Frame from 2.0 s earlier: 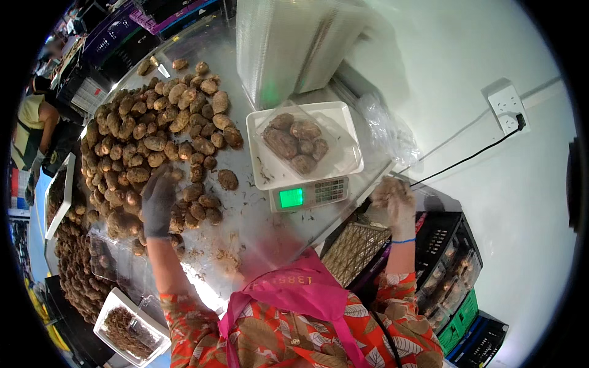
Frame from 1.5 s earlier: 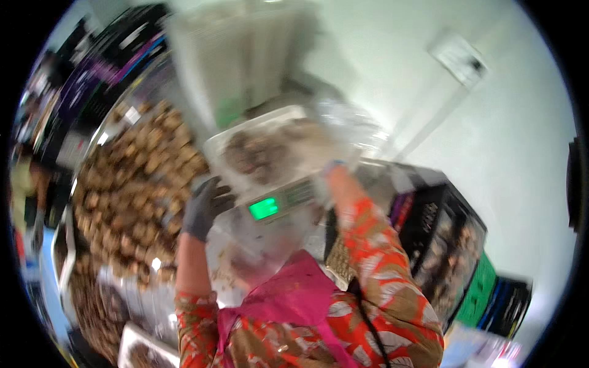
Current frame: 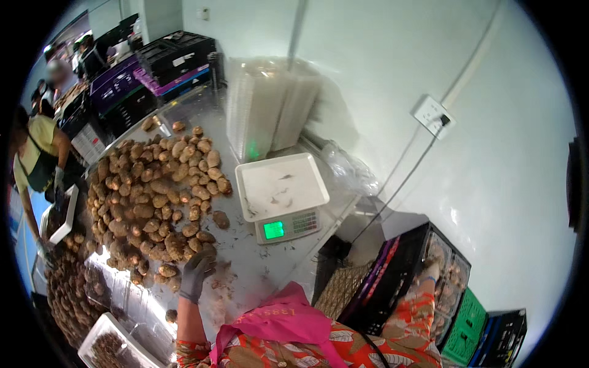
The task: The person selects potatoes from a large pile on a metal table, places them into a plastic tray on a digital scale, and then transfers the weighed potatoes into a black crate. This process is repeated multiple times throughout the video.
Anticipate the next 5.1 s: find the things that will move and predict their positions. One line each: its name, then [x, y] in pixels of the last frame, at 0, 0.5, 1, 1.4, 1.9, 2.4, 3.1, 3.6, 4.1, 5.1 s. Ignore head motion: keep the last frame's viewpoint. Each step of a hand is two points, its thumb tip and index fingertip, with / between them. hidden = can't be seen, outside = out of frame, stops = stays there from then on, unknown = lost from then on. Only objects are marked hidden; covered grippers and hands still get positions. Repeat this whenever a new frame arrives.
clear plastic clamshell box: hidden hidden [263, 69] [266, 58] [285, 183] [280, 185] stops
handful of brown potatoes: hidden hidden hidden hidden [187, 251] [187, 251] [191, 256] [194, 253] [256, 188] [260, 179]
left hand: [205, 259]/[208, 252] [176, 257]/[178, 253] [167, 274]/[170, 270] [168, 281]/[170, 276] [156, 300]/[150, 295] [160, 273]/[143, 264] [173, 271]/[160, 258] [180, 265]/[171, 244] [233, 199]/[229, 173] [156, 256]/[151, 250]
right hand: [435, 256]/[427, 257] [341, 125]/[340, 121] [265, 77]/[263, 78] [278, 51]/[276, 50] [273, 209]/[271, 203] [190, 251]/[191, 232] [181, 250]/[185, 237] [176, 256]/[177, 241] [238, 187]/[242, 172] [244, 214]/[248, 207]

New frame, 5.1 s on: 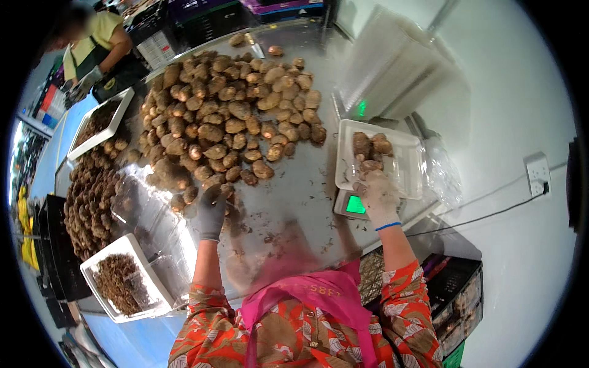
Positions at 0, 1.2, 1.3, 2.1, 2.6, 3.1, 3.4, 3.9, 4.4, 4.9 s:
oval brown potato: [262, 169] [344, 154] [364, 153] [381, 163] [392, 170] hidden hidden hidden hidden hidden
round brown potato: hidden [224, 183] [227, 185] [257, 187] [309, 168] [369, 147] [317, 224] [295, 240] [304, 228] [320, 207]
left hand: [223, 195]/[218, 185] [229, 185]/[216, 169] [232, 187]/[220, 167] [268, 192]/[257, 164] [395, 181]/[401, 153] [382, 153]/[374, 144] [324, 194]/[328, 201] [300, 217]/[306, 221] [298, 189]/[320, 206] [313, 176]/[325, 186]
right hand: [358, 186]/[364, 178] [335, 160]/[341, 140] [359, 159]/[366, 136] [383, 210]/[386, 201] [400, 220]/[403, 213] [401, 225]/[405, 217] [388, 233]/[391, 222] [357, 232]/[355, 220] [380, 181]/[390, 167] [363, 193]/[371, 174]

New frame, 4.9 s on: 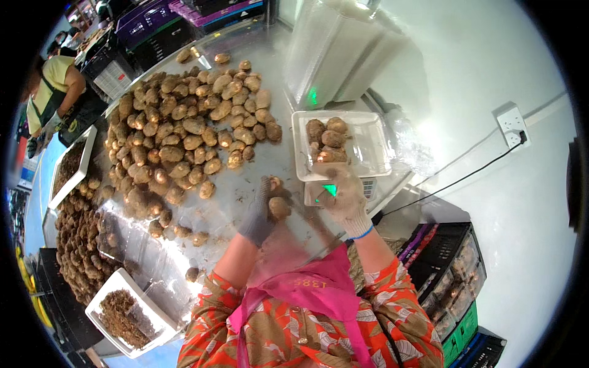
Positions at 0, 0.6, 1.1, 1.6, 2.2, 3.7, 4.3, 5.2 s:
clear plastic clamshell box: [343, 144] [343, 144] [343, 144] [343, 144] [343, 144] [329, 135] [338, 132] [334, 149]
handful of brown potatoes: [327, 132] [327, 132] [327, 132] [327, 132] [327, 132] [326, 125] [332, 123] [326, 145]
round brown potato: [279, 208] [266, 216] [270, 206] hidden hidden hidden hidden hidden
left hand: [264, 179]/[281, 185] [253, 189]/[266, 196] [262, 174]/[275, 177] [316, 142]/[307, 128] [219, 215]/[213, 207] [308, 102]/[311, 104] [312, 121]/[312, 119] [309, 144]/[311, 145]
right hand: [317, 186]/[321, 165] [342, 148]/[348, 135] [334, 133]/[336, 125] [384, 154]/[375, 146] [374, 183]/[367, 175] [364, 162]/[363, 161] [367, 163]/[364, 165] [372, 175]/[369, 172]

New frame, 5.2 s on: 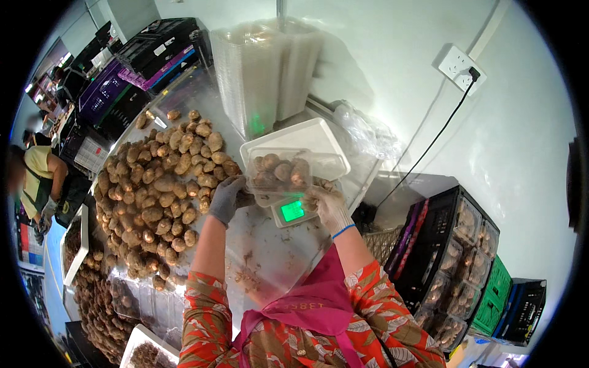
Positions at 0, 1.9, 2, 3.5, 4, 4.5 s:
clear plastic clamshell box: [280, 172] [460, 248] [459, 247] hidden hidden hidden
handful of brown potatoes: [271, 170] [456, 243] [457, 242] hidden hidden hidden
left hand: [243, 179]/[248, 179] [310, 247]/[312, 242] [307, 248]/[309, 244] [188, 346]/[189, 339] outside [195, 366]/[197, 358]
right hand: [311, 187]/[309, 185] [468, 265]/[473, 266] [470, 264]/[475, 265] unknown

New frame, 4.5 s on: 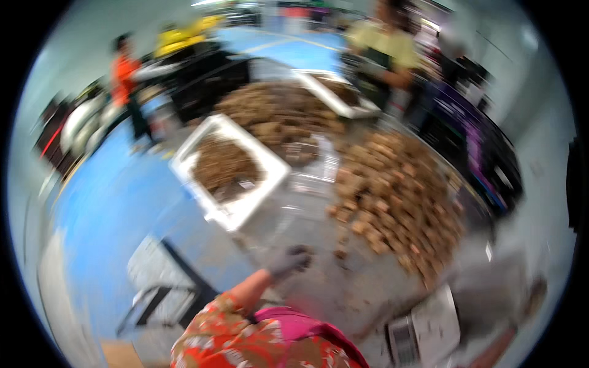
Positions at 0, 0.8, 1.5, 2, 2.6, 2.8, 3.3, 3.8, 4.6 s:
clear plastic clamshell box: hidden [460, 311] [439, 316] stops
handful of small brown potatoes: hidden hidden hidden hidden [374, 239] [373, 244] [374, 255] [426, 299] [451, 295]
left hand: [310, 255]/[312, 255] [353, 245]/[355, 245] [326, 243]/[327, 241] [350, 245]/[354, 221] [351, 230]/[356, 218] [349, 233]/[355, 220] [343, 248]/[350, 239] [353, 245]/[355, 242] [425, 250]/[427, 241]
right hand: [534, 280]/[538, 276] [476, 320]/[483, 317] [426, 266]/[434, 256] [368, 234]/[377, 213] [366, 238]/[373, 231] [364, 242]/[371, 234] [365, 261]/[372, 250] [416, 289]/[425, 280] [457, 296]/[467, 289]

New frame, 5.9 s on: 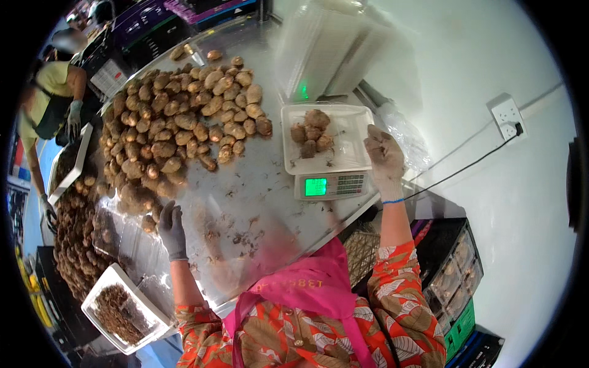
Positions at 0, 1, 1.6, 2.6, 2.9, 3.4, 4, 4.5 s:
oblong brown potato: hidden hidden hidden [266, 155] [279, 139] [301, 115] [308, 135] [307, 147]
left hand: [175, 211]/[173, 203] [150, 225]/[132, 209] [148, 214]/[135, 200] [266, 169]/[274, 147] [317, 147]/[335, 131] [312, 120]/[310, 100] [311, 134]/[309, 117] [205, 173]/[201, 160]
right hand: [371, 141]/[371, 131] [269, 218]/[270, 213] [247, 236]/[248, 231] [287, 225]/[283, 225] [301, 231]/[301, 227] [319, 217]/[311, 215] [312, 228]/[307, 223] [327, 221]/[324, 221]

